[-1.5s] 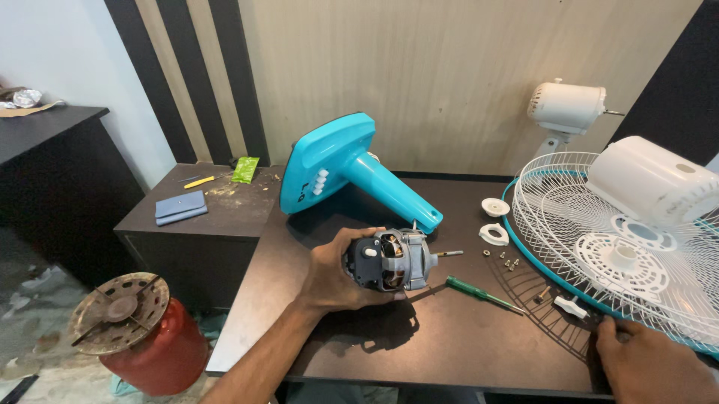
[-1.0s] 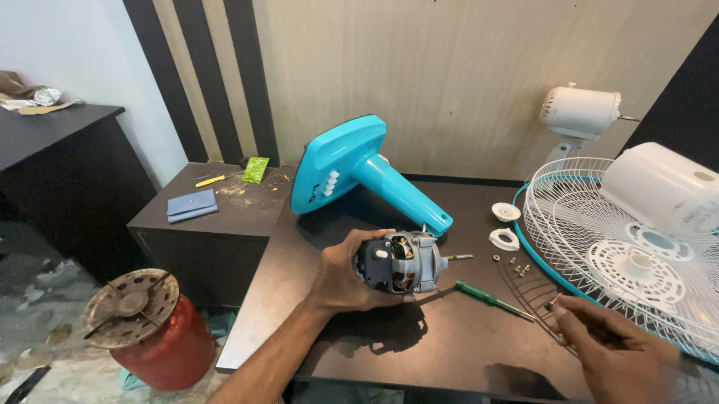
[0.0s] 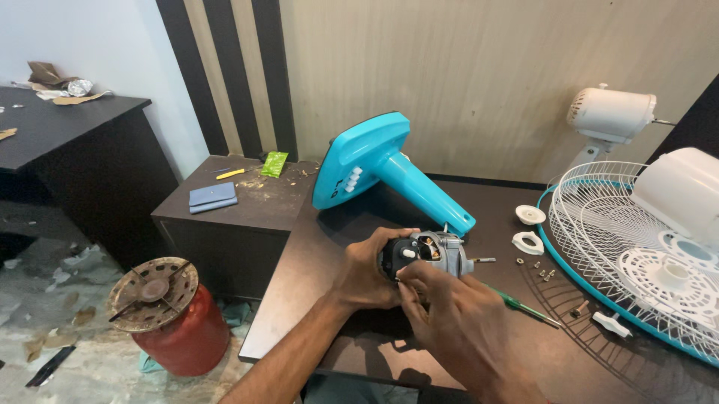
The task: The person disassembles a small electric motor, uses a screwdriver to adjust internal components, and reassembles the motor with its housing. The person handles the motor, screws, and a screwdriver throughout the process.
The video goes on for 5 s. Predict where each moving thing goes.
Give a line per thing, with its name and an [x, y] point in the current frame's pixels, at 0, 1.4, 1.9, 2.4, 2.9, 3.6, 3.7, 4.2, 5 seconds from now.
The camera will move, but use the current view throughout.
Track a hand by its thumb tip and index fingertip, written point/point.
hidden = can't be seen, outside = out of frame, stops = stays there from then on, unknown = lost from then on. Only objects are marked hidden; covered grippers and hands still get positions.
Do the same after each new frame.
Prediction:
grey and black fan motor: [425, 257] [422, 255] [417, 252] [416, 254] [416, 254] [414, 254] [414, 253] [415, 262] [406, 260]
green-handled screwdriver: [520, 306] [520, 306] [520, 306] [496, 296] [524, 236] [463, 215] [459, 214] [455, 217] [443, 252]
small silver screw: [398, 278] hidden [389, 271] [387, 268] [387, 268] [387, 264] [387, 263] [386, 280] [379, 276]
left hand: [423, 282]/[409, 230] [418, 276]/[404, 225] stops
right hand: [400, 289]/[415, 266] [395, 292]/[400, 251] [411, 284]/[427, 245] [499, 291]/[508, 275] [524, 237]/[520, 229] [484, 203]/[481, 206] [481, 203]/[479, 206] [476, 209]/[475, 209] [438, 256]/[468, 246]

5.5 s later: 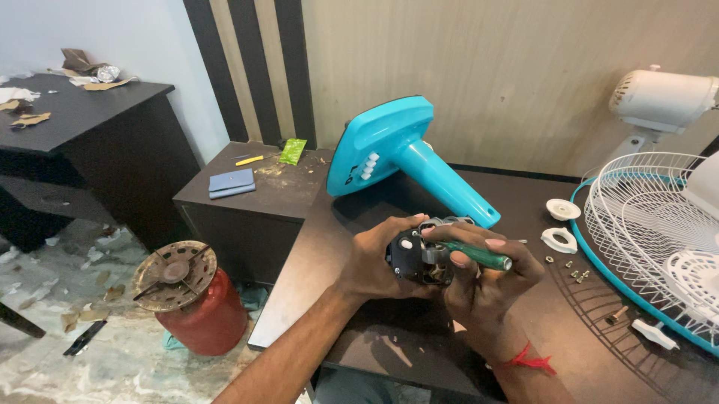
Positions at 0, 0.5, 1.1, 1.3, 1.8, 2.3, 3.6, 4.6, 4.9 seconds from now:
green-handled screwdriver: [464, 251] [460, 251] [444, 250] [446, 250] [444, 246] [450, 242] [452, 242] stops
right hand: [455, 255]/[491, 244] [447, 253]/[479, 243] [434, 253]/[473, 241] [432, 250]/[489, 245] [432, 250]/[478, 242] [438, 246]/[494, 245] [438, 246]/[484, 225] [438, 247]/[493, 234] [450, 242]/[492, 241]

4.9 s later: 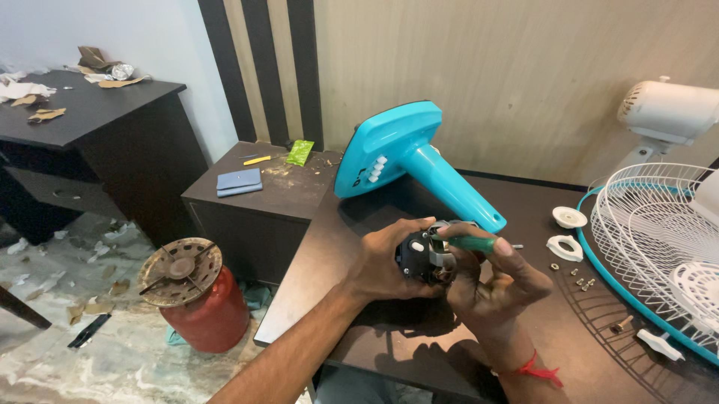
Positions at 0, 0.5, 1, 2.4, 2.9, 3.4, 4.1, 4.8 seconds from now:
green-handled screwdriver: [464, 241] [461, 249] [463, 248] [462, 250] [462, 248] [458, 250] [454, 257] [456, 248]
right hand: [457, 245]/[499, 244] [442, 254]/[502, 241] [442, 250]/[500, 238] [447, 252]/[500, 240] [447, 252]/[502, 236] [450, 249]/[490, 260] [440, 254]/[484, 251] [443, 246]/[495, 250]

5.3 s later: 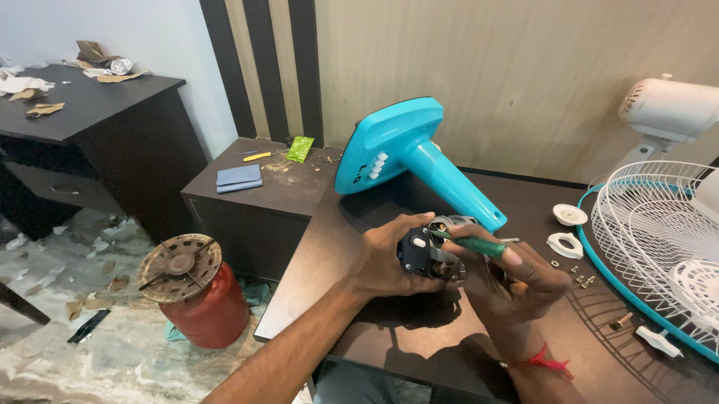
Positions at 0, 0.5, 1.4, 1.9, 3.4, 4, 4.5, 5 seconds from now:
green-handled screwdriver: [467, 241] [471, 238] [464, 291] [458, 292] [453, 287] [453, 289] [455, 281] [455, 280]
right hand: [453, 244]/[487, 229] [459, 244]/[503, 228] [456, 293]/[503, 298] [452, 295]/[487, 290] [451, 293]/[492, 272] [441, 295]/[486, 276] [454, 288]/[502, 275] [458, 294]/[507, 295]

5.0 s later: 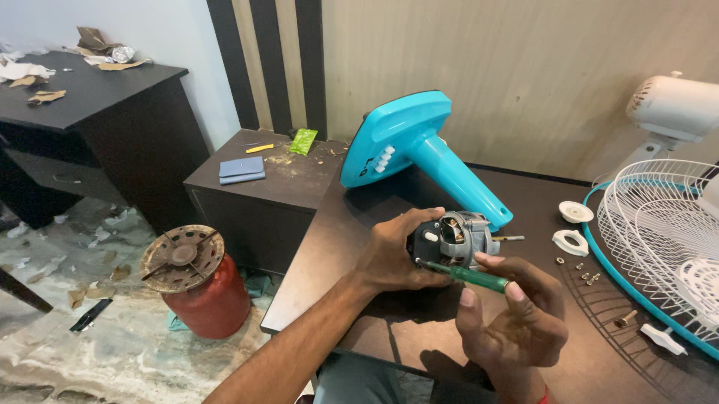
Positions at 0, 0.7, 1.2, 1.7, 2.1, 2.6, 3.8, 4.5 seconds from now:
right hand: [466, 288]/[518, 290] [456, 287]/[510, 293] [457, 288]/[508, 294] [454, 293]/[507, 299] [451, 295]/[498, 293] [453, 290]/[513, 288] [455, 290]/[510, 288] [478, 301]/[468, 278]

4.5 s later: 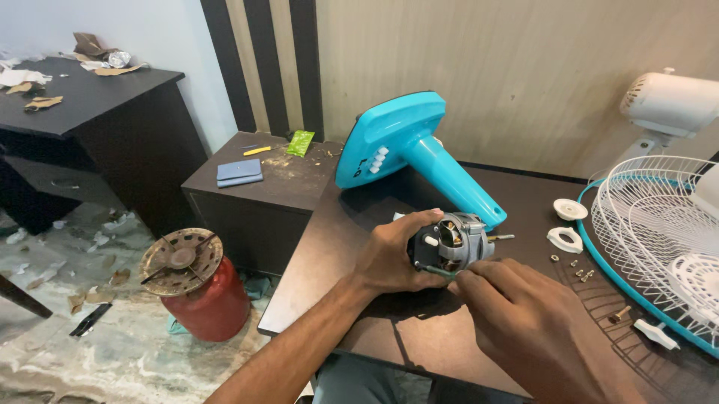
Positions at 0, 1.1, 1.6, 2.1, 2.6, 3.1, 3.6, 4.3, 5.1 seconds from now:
grey and black fan motor: [449, 244] [450, 246] [452, 253] [455, 259] [453, 261] [442, 258] [462, 274] [480, 273] [493, 262]
green-handled screwdriver: [452, 275] [469, 274] [573, 294] [586, 311] [611, 319] [611, 319] [611, 319] hidden hidden
turquoise fan base: [412, 146] [412, 146] [412, 146] [412, 146] [412, 146] [412, 146] [412, 146] [410, 150] [316, 191]
left hand: [450, 276]/[437, 214] [451, 280]/[441, 216] [448, 286]/[444, 222] [444, 288]/[450, 230] [443, 287]/[449, 232] [429, 283]/[440, 212] [418, 284]/[438, 199] [469, 219]/[480, 185] [416, 213]/[394, 181]
right hand: [472, 300]/[462, 277] [502, 290]/[484, 265] [565, 305]/[566, 282] [578, 317]/[585, 299] [478, 299]/[517, 227] [433, 296]/[449, 225] [470, 302]/[465, 236] [487, 289]/[482, 237] [502, 274]/[515, 234]

